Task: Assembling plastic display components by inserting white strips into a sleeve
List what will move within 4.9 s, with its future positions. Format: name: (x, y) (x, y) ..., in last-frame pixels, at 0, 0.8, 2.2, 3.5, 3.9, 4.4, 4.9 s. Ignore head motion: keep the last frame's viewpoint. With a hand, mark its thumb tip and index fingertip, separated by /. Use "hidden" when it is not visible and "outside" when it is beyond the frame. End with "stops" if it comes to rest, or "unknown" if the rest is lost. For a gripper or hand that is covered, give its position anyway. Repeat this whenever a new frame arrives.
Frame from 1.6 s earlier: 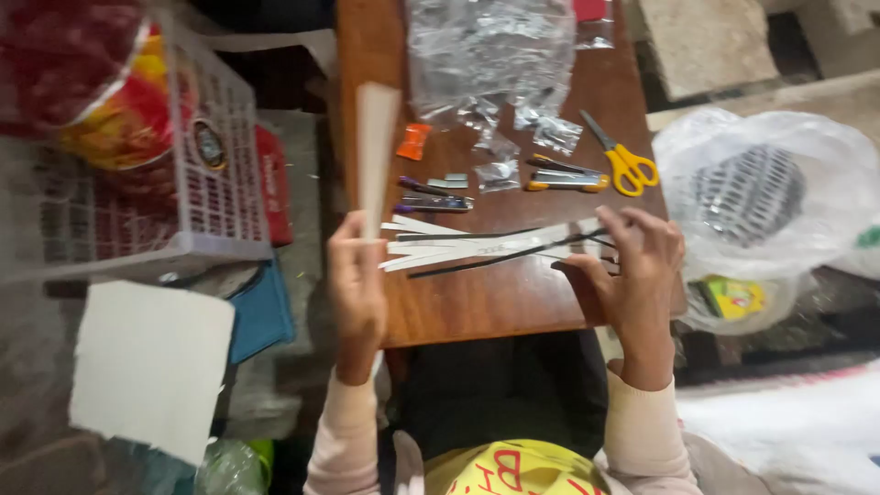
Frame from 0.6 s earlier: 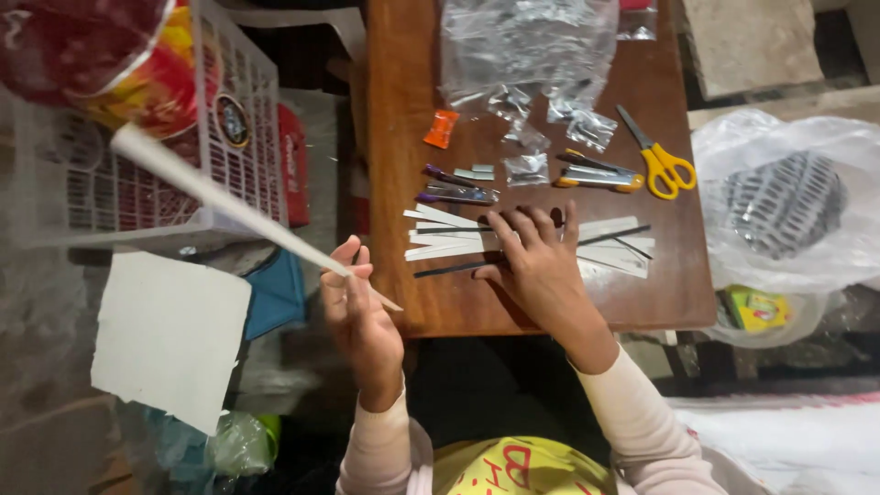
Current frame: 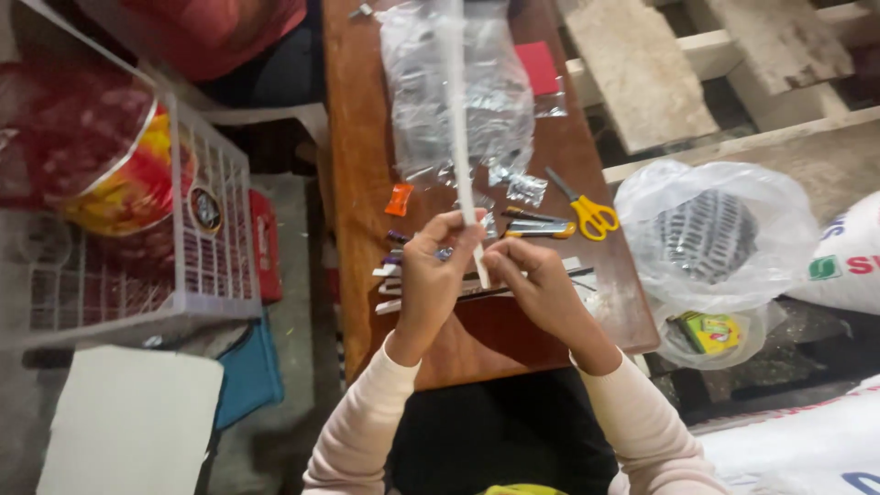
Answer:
long white paper strip: (461, 144) (429, 114) (467, 109) (461, 110) (466, 107) (464, 115) (473, 110)
small clear plastic packet: (527, 190) (521, 188) (494, 227) (488, 226) stops
left hand: (482, 228)/(482, 212) (459, 185)/(456, 164) (486, 209)/(484, 181) (483, 209)/(473, 171) (484, 213)/(474, 173) (476, 209)/(468, 169) (481, 212)/(470, 167)
right hand: (489, 256)/(480, 265) (530, 187)/(541, 174) (493, 220)/(495, 220) (495, 217)/(492, 213) stops

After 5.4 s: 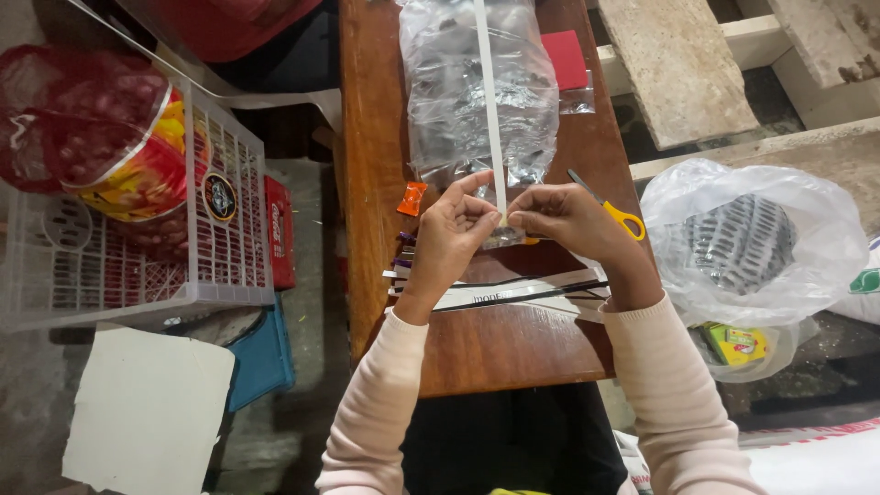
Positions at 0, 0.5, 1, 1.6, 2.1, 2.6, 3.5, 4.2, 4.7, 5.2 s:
long white paper strip: (491, 104) (479, 103) (485, 106) (482, 108) (476, 107) (470, 113) (494, 108) (509, 104) (532, 102) (552, 129)
yellow and metal stapler: (539, 238) (539, 238) (539, 238) (539, 238) (539, 238) (546, 229) (549, 211) (536, 225) (533, 222) (531, 218)
left hand: (498, 217)/(487, 171) (491, 214)/(486, 178) (490, 216)/(482, 169) (491, 216)/(483, 170) (484, 215)/(468, 161) (482, 205)/(466, 159) (495, 219)/(486, 178) (503, 219)/(500, 185) (502, 215)/(506, 181) (504, 212)/(509, 185)
right hand: (509, 220)/(506, 219) (504, 218)/(504, 217) (506, 217)/(504, 215) (505, 225)/(501, 223) (534, 191)/(525, 194) (526, 232)/(526, 216) (538, 239)/(535, 205) (521, 246)/(527, 220) (516, 242)/(526, 218) (515, 239)/(525, 217)

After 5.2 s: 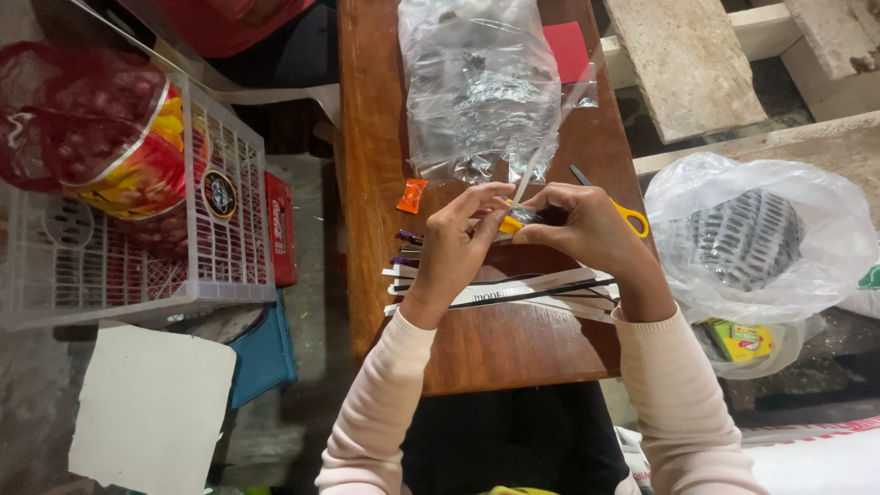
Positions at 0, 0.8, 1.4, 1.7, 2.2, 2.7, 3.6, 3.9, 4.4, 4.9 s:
long white paper strip: (554, 127) (537, 96) (508, 89) (504, 92) (492, 101) (459, 112) (471, 123) (472, 119) (459, 128) (465, 134)
yellow and metal stapler: (532, 219) (533, 222) (560, 218) (567, 241) hidden hidden hidden hidden hidden (552, 236)
small clear plastic packet: (500, 228) (499, 230) (500, 224) (510, 229) (512, 235) (504, 238) (502, 245) stops
left hand: (504, 212)/(510, 184) (507, 218)/(512, 202) (494, 206)/(494, 196) (503, 214)/(503, 203) (506, 218)/(506, 207) (495, 217)/(496, 209) (492, 228)/(497, 224) (495, 229)/(498, 224) (485, 232)/(488, 228) (483, 234)/(485, 233)
right hand: (516, 239)/(526, 217) (515, 243)/(522, 224) (543, 235)/(562, 211) (533, 211)/(526, 211) (517, 226)/(514, 224) (510, 225)/(505, 222) (514, 231)/(510, 231) (505, 242)/(503, 241) (503, 242)/(502, 246) (534, 227)/(545, 209)

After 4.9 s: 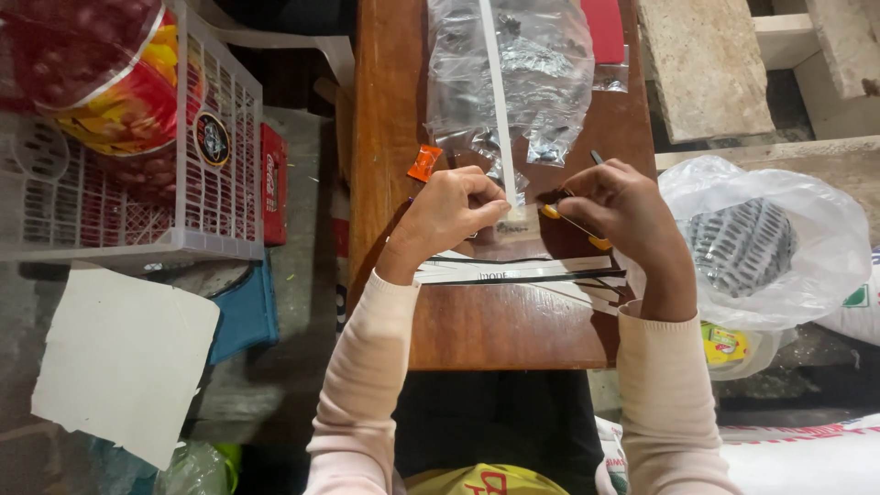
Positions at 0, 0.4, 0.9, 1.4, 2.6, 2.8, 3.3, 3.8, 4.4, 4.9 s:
long white paper strip: (499, 99) (504, 98) (512, 103) (508, 103) (492, 110) (495, 110) (498, 110) (510, 110) (529, 110) (532, 111)
yellow and metal stapler: (572, 220) (573, 219) hidden hidden hidden hidden (571, 210) (579, 207) (558, 235) (553, 229)
small clear plastic packet: (517, 224) (519, 225) (524, 233) (525, 233) (524, 237) (523, 236) (521, 233) (525, 238) (524, 240) hidden
left hand: (504, 209)/(505, 208) (509, 210)/(510, 209) (519, 214)/(521, 210) (517, 215)/(521, 213) (513, 215)/(515, 212) (514, 219)/(514, 216) (512, 219)/(511, 221) (516, 223)/(513, 222) (527, 224)/(523, 222) (529, 218)/(523, 219)
right hand: (555, 208)/(568, 191) (563, 205)/(570, 178) (532, 219)/(532, 219) (533, 220)/(530, 221) (532, 219)/(527, 219) (531, 221)/(528, 221) (558, 224)/(583, 184) (562, 234)/(562, 193) (540, 258)/(542, 225) (533, 249)/(545, 226)

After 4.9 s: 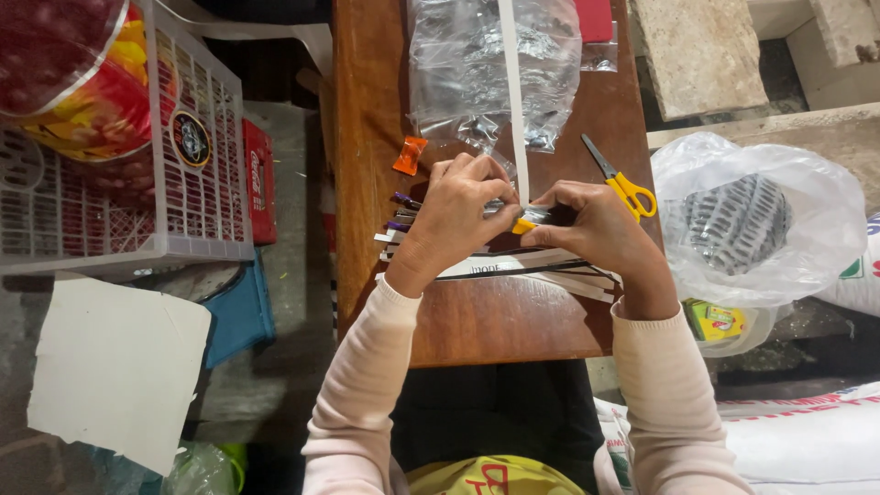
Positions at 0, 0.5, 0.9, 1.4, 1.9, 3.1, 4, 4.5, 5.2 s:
long white paper strip: (516, 96) (523, 95) (576, 85) (560, 64) (564, 61) (581, 76) (552, 71) (548, 74) (501, 80)
yellow and metal stapler: (543, 219) (540, 216) (547, 211) (560, 207) (557, 210) (548, 216) (557, 209) (556, 208) (563, 205)
left hand: (517, 208)/(511, 210) (516, 206)/(509, 207) (525, 201)/(526, 181) (537, 223)/(536, 183) (525, 206)/(534, 182) (522, 197)/(524, 193) (531, 224)/(528, 188) (531, 219)/(530, 195) (517, 186)/(517, 179)
right hand: (522, 240)/(534, 216) (518, 235)/(528, 210) (525, 232)/(534, 209) (533, 227)/(538, 203) (533, 228)/(534, 202) (524, 232)/(526, 207) (531, 226)/(535, 206) (532, 228)/(539, 210) (535, 196)/(531, 189)

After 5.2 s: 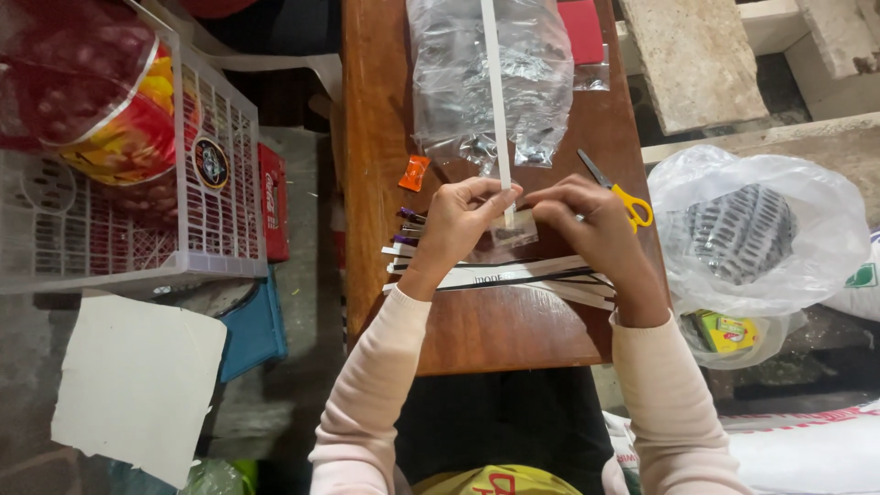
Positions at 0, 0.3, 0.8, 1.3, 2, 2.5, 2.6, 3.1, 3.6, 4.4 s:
long white paper strip: (498, 102) (494, 105) (453, 89) (427, 79) (495, 99) (527, 97) (533, 98) (533, 96) (550, 90) (550, 77)
yellow and metal stapler: (560, 216) (563, 214) (569, 212) (512, 206) (512, 206) hidden hidden hidden hidden hidden
small clear plastic packet: (513, 230) (515, 234) (492, 211) (463, 201) (502, 232) (513, 237) (511, 239) (516, 232) (529, 221) (529, 219)
small clear plastic packet: (501, 178) (501, 178) (501, 178) (491, 180) (530, 219) (518, 209) (516, 210) (518, 213) (530, 207) (532, 205)
left hand: (515, 198)/(516, 192) (521, 195)/(519, 188) (492, 173)/(496, 168) (460, 163)/(458, 147) (509, 187)/(511, 176) (520, 190)/(522, 176) (522, 192)/(526, 177) (501, 179)/(513, 165) (524, 211)/(523, 199) (528, 209)/(523, 199)
right hand: (533, 207)/(529, 201) (520, 223)/(521, 219) (573, 173)/(559, 172) (502, 207)/(501, 200) (537, 211)/(534, 203) (516, 216)/(526, 214) (514, 217)/(525, 218) (517, 209)/(525, 211) (528, 198)/(534, 198) (527, 195)/(529, 192)

